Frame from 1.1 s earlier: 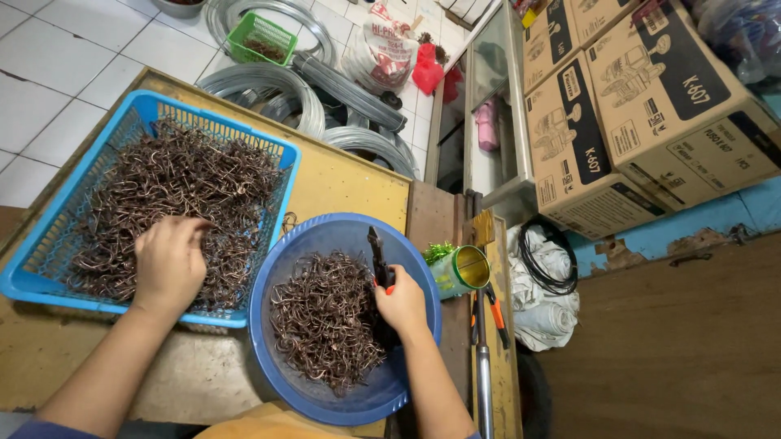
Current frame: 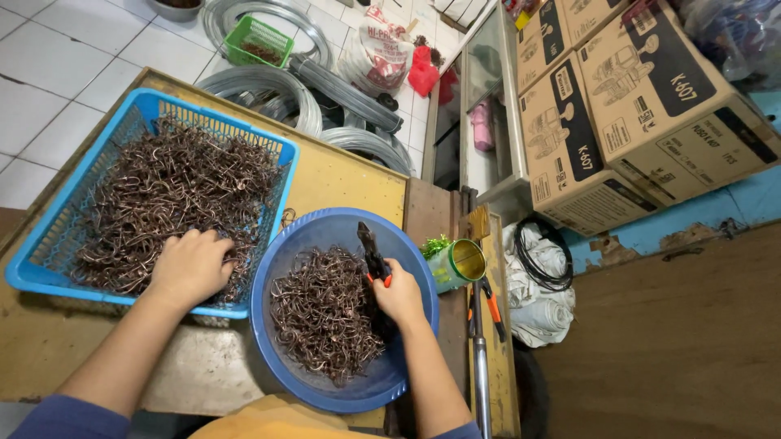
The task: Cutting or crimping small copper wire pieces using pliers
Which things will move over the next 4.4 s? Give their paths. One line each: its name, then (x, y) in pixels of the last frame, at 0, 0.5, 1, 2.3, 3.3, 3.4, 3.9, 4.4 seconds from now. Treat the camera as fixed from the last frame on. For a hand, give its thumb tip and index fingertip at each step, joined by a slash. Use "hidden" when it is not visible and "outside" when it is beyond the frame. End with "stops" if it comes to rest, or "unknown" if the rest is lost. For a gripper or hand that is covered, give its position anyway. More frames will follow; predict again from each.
small bent copper wire piece: hidden hidden hidden (306, 237) (344, 248) (342, 246) hidden hidden
left hand: (232, 267)/(231, 250) (209, 226)/(217, 226) (205, 244)/(219, 220) (326, 244)/(315, 230) (341, 271)/(349, 251) (339, 268)/(344, 251) (338, 268)/(341, 266) (340, 274)/(342, 270)

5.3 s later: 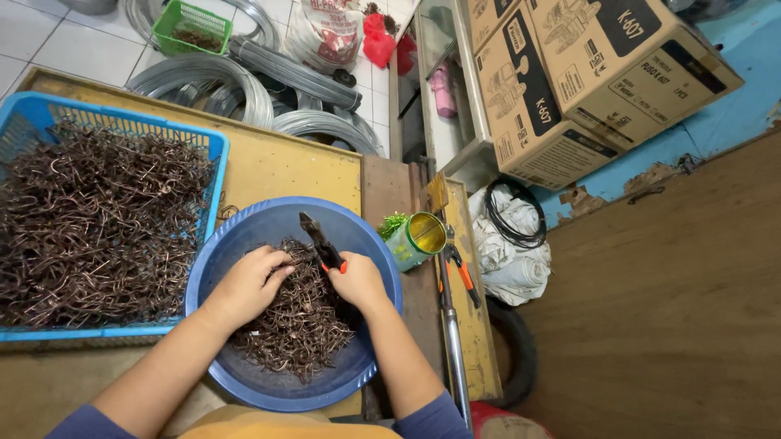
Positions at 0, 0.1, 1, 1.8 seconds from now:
right hand: (335, 273)/(333, 270) (333, 273)/(333, 271) (329, 277)/(341, 262) (322, 272)/(336, 287)

